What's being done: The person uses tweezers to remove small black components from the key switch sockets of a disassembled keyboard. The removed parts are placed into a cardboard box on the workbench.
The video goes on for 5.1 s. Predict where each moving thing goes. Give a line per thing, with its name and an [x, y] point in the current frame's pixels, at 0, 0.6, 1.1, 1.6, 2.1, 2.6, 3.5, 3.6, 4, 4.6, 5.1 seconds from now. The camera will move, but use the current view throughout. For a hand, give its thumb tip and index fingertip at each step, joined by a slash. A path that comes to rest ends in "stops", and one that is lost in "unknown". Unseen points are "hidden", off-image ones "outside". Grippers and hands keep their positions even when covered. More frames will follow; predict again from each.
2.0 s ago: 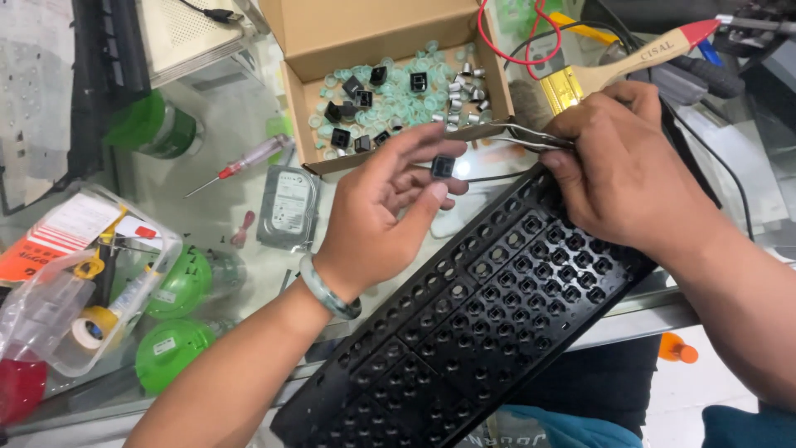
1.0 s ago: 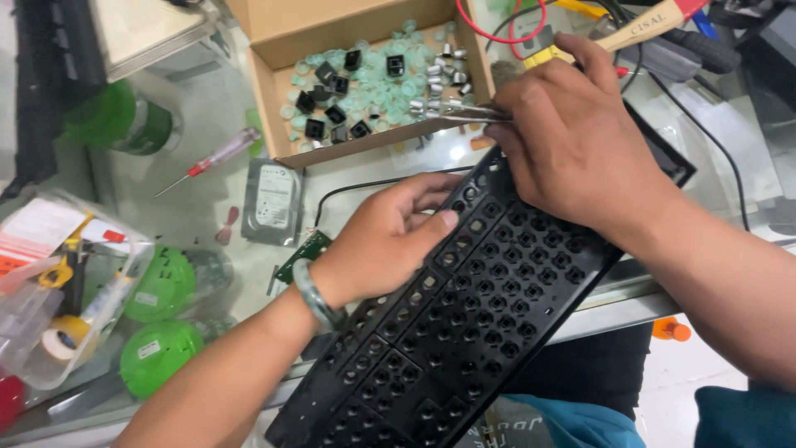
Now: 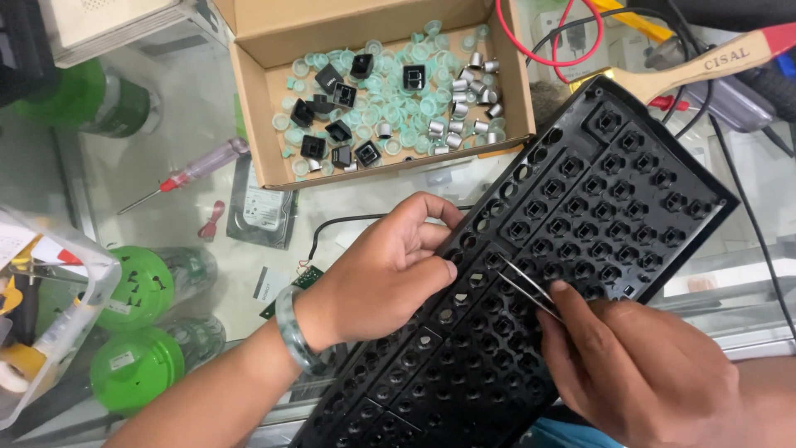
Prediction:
black keyboard frame: [498, 305] [497, 303] [498, 303] [499, 303] [498, 303] [501, 303] [488, 353] [495, 345] [509, 334] [486, 349] [505, 312]
metal tweezers: [537, 291] [535, 289] [533, 285] [531, 283] [530, 283] [534, 280] [519, 195] [534, 185] [543, 178] [523, 172] [599, 210]
black keycap: hidden hidden hidden hidden hidden hidden hidden [456, 210] [443, 193] [342, 79] [342, 79]
left hand: [453, 264]/[465, 237] [453, 262]/[469, 234] [455, 260]/[495, 227] [458, 260]/[498, 228] [458, 259]/[503, 219] [462, 260]/[501, 219] [474, 258]/[483, 215] [460, 253]/[477, 205] [451, 228]/[463, 184] [510, 296]/[511, 215] [478, 265]/[494, 208]
right hand: [544, 320]/[558, 290] [541, 316]/[553, 283] [539, 311]/[554, 282] [542, 307]/[554, 288] [544, 307]/[554, 294] [547, 305]/[563, 291] [531, 209]/[549, 192] [543, 199]/[562, 182] [549, 194]/[569, 176] [534, 188]/[563, 175] [604, 231]/[611, 210]

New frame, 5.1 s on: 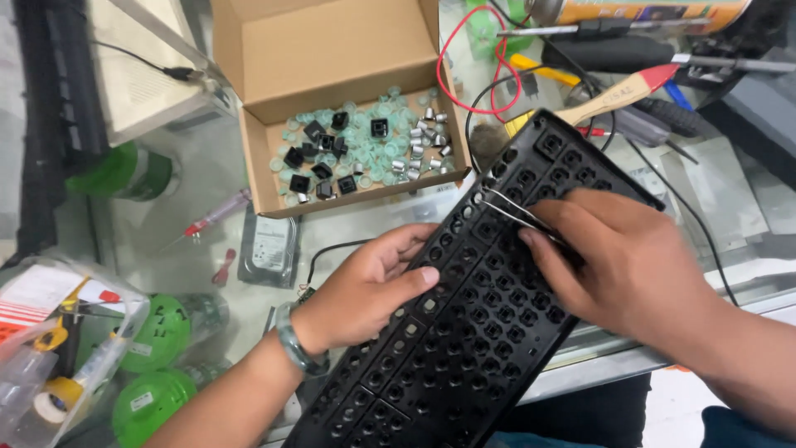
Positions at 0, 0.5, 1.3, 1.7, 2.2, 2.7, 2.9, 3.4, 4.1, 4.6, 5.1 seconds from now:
black keyboard frame: [466, 311] [469, 289] [466, 284] [466, 285] [466, 285] [465, 284] [463, 285] [464, 292] [464, 294] [464, 291] [470, 295]
metal tweezers: [525, 218] [519, 252] [506, 250] stops
left hand: [437, 272]/[452, 227] [432, 260]/[439, 246] [431, 257]/[452, 213] [431, 257]/[452, 211] [432, 257]/[453, 211] [432, 257]/[453, 211] [432, 259]/[451, 211] [433, 267]/[455, 223] [435, 271]/[457, 225] [434, 268]/[456, 227] [441, 274]/[459, 231]
right hand: [531, 233]/[535, 217] [530, 283]/[528, 242] [517, 280]/[519, 241] [515, 276]/[515, 242] [515, 276]/[515, 238] [515, 278]/[516, 235] [516, 275]/[515, 234] [520, 283]/[510, 240] [524, 282]/[507, 246] [528, 280]/[511, 249] [524, 280]/[515, 244]

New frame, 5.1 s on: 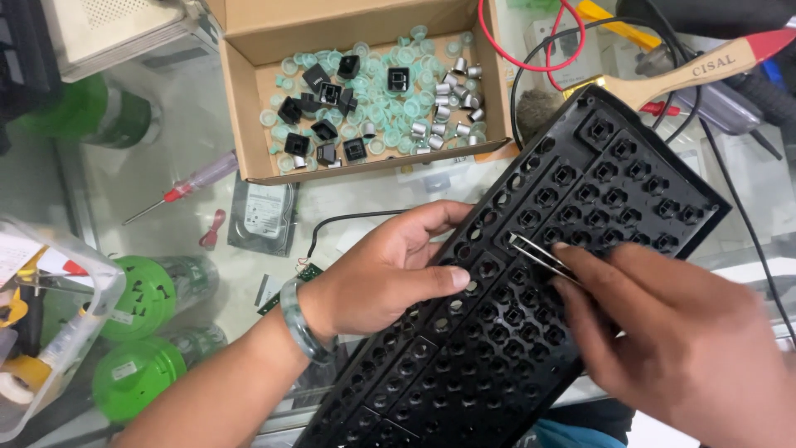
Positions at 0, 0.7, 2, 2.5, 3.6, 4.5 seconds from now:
black keyboard frame: [500, 302] [496, 335] [482, 362] [451, 355] [496, 290] [487, 293]
metal tweezers: [545, 258] [525, 210] [562, 174] [540, 158] [547, 245] [534, 248]
left hand: [468, 278]/[490, 224] [475, 291]/[495, 227] [353, 147]/[341, 83] [367, 217]/[395, 199] [465, 247]/[460, 227] [463, 248]/[484, 189]
right hand: [565, 292]/[559, 248] [543, 207]/[543, 198] [580, 188]/[585, 178] [559, 175]/[564, 161] [566, 289]/[567, 241] [545, 282]/[549, 242]

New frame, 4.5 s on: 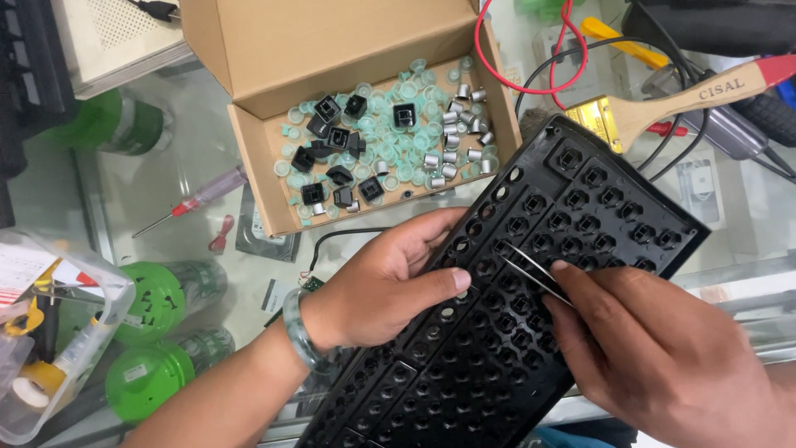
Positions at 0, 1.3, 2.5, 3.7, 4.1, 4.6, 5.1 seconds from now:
black keyboard frame: [491, 319] [485, 325] [495, 332] [524, 328] [519, 339] [534, 339] [548, 320]
metal tweezers: [540, 275] [535, 272] [589, 190] [740, 97] [709, 109] [705, 144] [606, 258]
left hand: [468, 274]/[490, 212] [473, 277]/[495, 212] [480, 289]/[499, 227] [413, 220]/[392, 150] [496, 209]/[463, 95] [546, 239]/[558, 200] [551, 240]/[571, 191]
right hand: [551, 309]/[555, 270] [553, 299]/[550, 281] [573, 193]/[593, 107] [674, 115]/[666, 98] [659, 119]/[647, 116] [699, 174]/[741, 131] [636, 292]/[633, 250]

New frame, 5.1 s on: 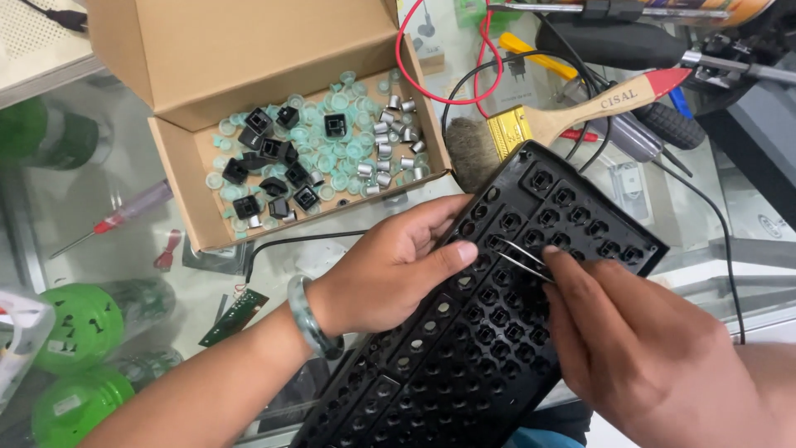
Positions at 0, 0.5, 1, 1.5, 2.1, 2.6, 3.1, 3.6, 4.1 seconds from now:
black keyboard frame: [479, 324] [478, 320] [476, 319] [477, 321] [478, 323] [483, 322] [471, 330] [496, 321] [491, 324]
metal tweezers: [530, 261] [528, 260] [525, 260] [525, 260] [521, 259] [614, 200] [607, 124] [670, 88] [660, 84]
black keycap: hidden hidden hidden hidden hidden hidden hidden [460, 198] [422, 154]
left hand: [476, 246]/[498, 198] [474, 248]/[496, 195] [475, 248]/[495, 195] [479, 247]/[499, 196] [484, 251]/[507, 201] [482, 250]/[494, 205] [456, 206]/[494, 211] [459, 223]/[474, 174] [424, 178]/[432, 125]
right hand: [556, 292]/[552, 253] [548, 296]/[544, 249] [549, 288]/[543, 252] [553, 286]/[545, 261] [554, 299]/[541, 259] [600, 213]/[635, 209] [560, 169]/[602, 163] [605, 128]/[660, 130] [595, 127]/[644, 126]

